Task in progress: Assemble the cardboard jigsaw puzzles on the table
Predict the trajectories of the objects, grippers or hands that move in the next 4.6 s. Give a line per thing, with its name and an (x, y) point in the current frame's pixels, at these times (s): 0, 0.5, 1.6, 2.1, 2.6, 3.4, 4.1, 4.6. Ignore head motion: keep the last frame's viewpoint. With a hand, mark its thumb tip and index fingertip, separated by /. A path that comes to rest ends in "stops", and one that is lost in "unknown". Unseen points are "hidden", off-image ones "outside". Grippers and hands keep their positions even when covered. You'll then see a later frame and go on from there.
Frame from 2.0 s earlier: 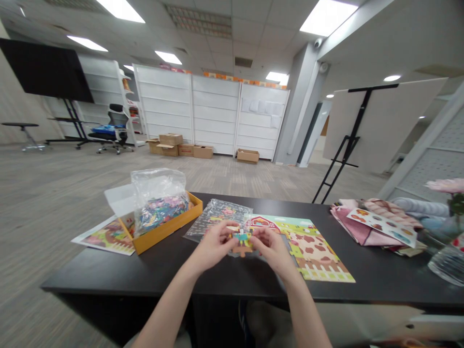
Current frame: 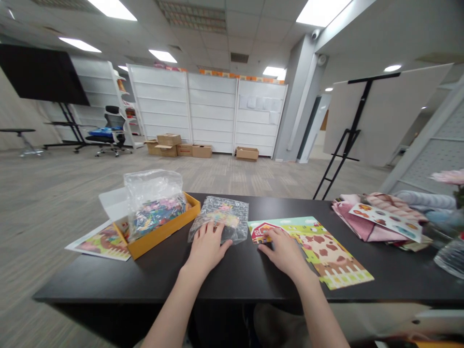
small red barn puzzle piece: (265, 239) (265, 239) (257, 237) (257, 240) (255, 243) (260, 238) (227, 238) (226, 229)
left hand: (228, 240)/(223, 224) (257, 242)/(254, 239) (256, 237)/(256, 233) (251, 229)/(255, 226) (256, 238)/(250, 233) (257, 239)/(258, 239) (225, 237)/(228, 236) (227, 236)/(231, 229)
right hand: (262, 245)/(263, 238) (273, 238)/(266, 237) (262, 237)/(256, 235) (263, 243)/(261, 241) (262, 249)/(259, 242) (265, 235)/(263, 232) (260, 239)/(257, 237) (236, 241)/(229, 227)

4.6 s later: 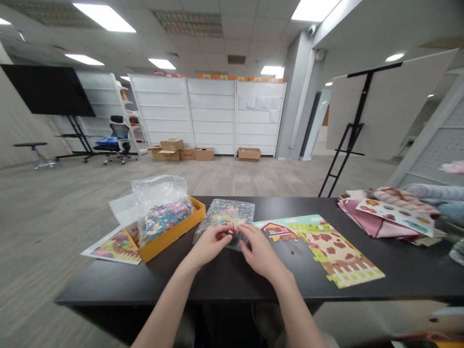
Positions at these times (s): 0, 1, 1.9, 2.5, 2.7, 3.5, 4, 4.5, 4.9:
clear printed zip bag of puzzle pieces: (228, 217) (227, 224) (231, 231) (234, 236) (234, 236) (232, 233) (235, 234) (226, 233) (226, 233)
sky and roof corner puzzle piece: (260, 225) (260, 226) (263, 225) (232, 234) (229, 245) hidden hidden hidden hidden
left hand: (233, 238)/(236, 231) (227, 235)/(226, 234) (222, 226)/(223, 221) (231, 220)/(231, 216) (228, 220)/(230, 217) (225, 221)/(227, 219) (231, 229)/(239, 225) (268, 234)/(265, 230) (274, 233)/(272, 225)
right hand: (243, 243)/(234, 229) (263, 231)/(255, 224) (262, 223)/(267, 224) (234, 244)/(234, 248) (231, 247)/(231, 251) (223, 236)/(220, 227) (279, 227)/(280, 227) (282, 235)/(280, 235) (283, 238)/(278, 235)

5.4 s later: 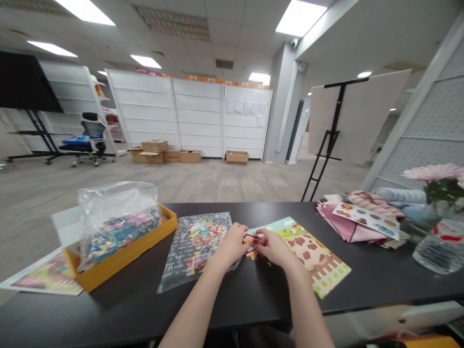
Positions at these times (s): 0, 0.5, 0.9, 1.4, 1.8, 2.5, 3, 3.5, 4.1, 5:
clear printed zip bag of puzzle pieces: (197, 247) (197, 247) (197, 247) (204, 244) (204, 244) (206, 245) (197, 247) (197, 247) (205, 242) (208, 246)
partly assembled farm jigsaw puzzle: (307, 249) (304, 251) (304, 251) (304, 251) (304, 251) (304, 251) (303, 250) (301, 249) (296, 254) (296, 254)
turquoise and red puzzle piece: (251, 238) (249, 235) (243, 233) (219, 263) (197, 262) hidden hidden hidden hidden hidden
red and white striped puzzle piece: hidden hidden hidden hidden (250, 252) (259, 248) (255, 247) (251, 243) (239, 246) (206, 248)
left hand: (247, 241)/(250, 233) (245, 238)/(248, 229) (236, 254)/(240, 227) (196, 237)/(199, 239) (204, 229)/(208, 230) (214, 246)/(222, 242) (252, 257)/(246, 249) (246, 249)/(245, 242) (208, 269)/(216, 248) (199, 231)/(206, 229)
right hand: (258, 246)/(254, 236) (252, 235)/(253, 231) (244, 232)/(249, 224) (217, 261)/(224, 249) (197, 259)/(193, 243) (267, 250)/(264, 244) (264, 251)/(260, 246) (261, 244)/(258, 245) (244, 239)/(244, 235) (216, 255)/(210, 246)

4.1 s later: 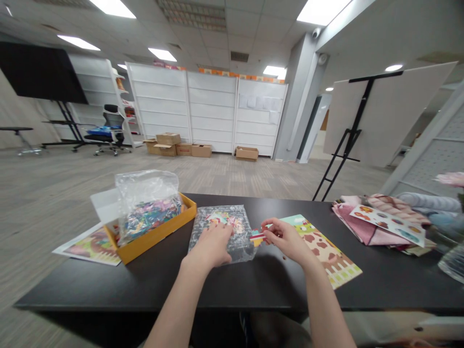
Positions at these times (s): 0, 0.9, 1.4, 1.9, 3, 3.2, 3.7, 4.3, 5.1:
partly assembled farm jigsaw puzzle: (320, 246) (320, 246) (302, 241) (283, 236) (286, 236) (288, 237) (288, 237) (282, 236) (285, 232)
red and white striped puzzle piece: (258, 237) (229, 234) hidden hidden hidden hidden hidden hidden hidden
green fence puzzle piece: hidden hidden hidden (282, 261) (280, 254) (271, 253) (225, 244) hidden hidden
left hand: (228, 255)/(234, 237) (221, 220)/(227, 218) (259, 246)/(265, 245) (286, 276)/(279, 257) (276, 265)/(276, 246) (224, 253)/(230, 237) (222, 220)/(225, 220) (253, 238)/(257, 235) (275, 253)/(267, 246)
right hand: (263, 230)/(262, 227) (237, 243)/(231, 234) (301, 245)/(306, 239) (284, 236)/(286, 236) (280, 247)/(287, 248) (275, 245)/(276, 246) (223, 253)/(219, 234) (282, 231)/(280, 230) (285, 242)/(277, 242)

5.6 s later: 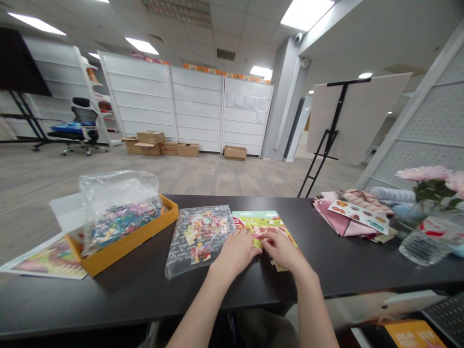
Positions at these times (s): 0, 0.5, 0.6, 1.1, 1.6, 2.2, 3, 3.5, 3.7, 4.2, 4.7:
partly assembled farm jigsaw puzzle: (265, 230) (264, 234) (264, 234) (264, 234) (264, 234) (268, 237) (264, 233) (263, 231) (263, 231) (259, 223) (252, 224)
lime green puzzle piece: (257, 243) (257, 243) (257, 243) (209, 250) hidden hidden hidden hidden hidden hidden hidden
cow and fence corner puzzle piece: hidden hidden hidden (294, 260) (294, 260) (297, 259) (284, 260) (283, 257) (282, 255) (283, 248) (264, 251)
left hand: (259, 250)/(252, 246) (246, 247)/(248, 241) (232, 248)/(236, 237) (205, 220)/(208, 218) (203, 223)/(208, 219) (257, 258)/(256, 256) (269, 270)/(264, 256) (268, 266)/(264, 256) (269, 267)/(265, 257) (272, 263)/(268, 254) (260, 249)/(248, 256)

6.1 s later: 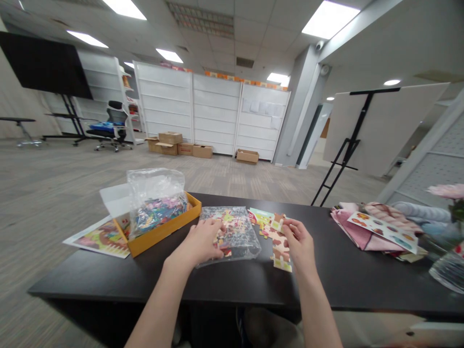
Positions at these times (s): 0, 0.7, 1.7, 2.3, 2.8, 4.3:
partly assembled farm jigsaw puzzle: (270, 224) (270, 224) (278, 231) stops
left hand: (222, 250)/(225, 233) (228, 220)/(228, 222) (278, 266)/(275, 257) (277, 263)/(278, 257) (279, 262)/(280, 256) (280, 265)/(278, 260)

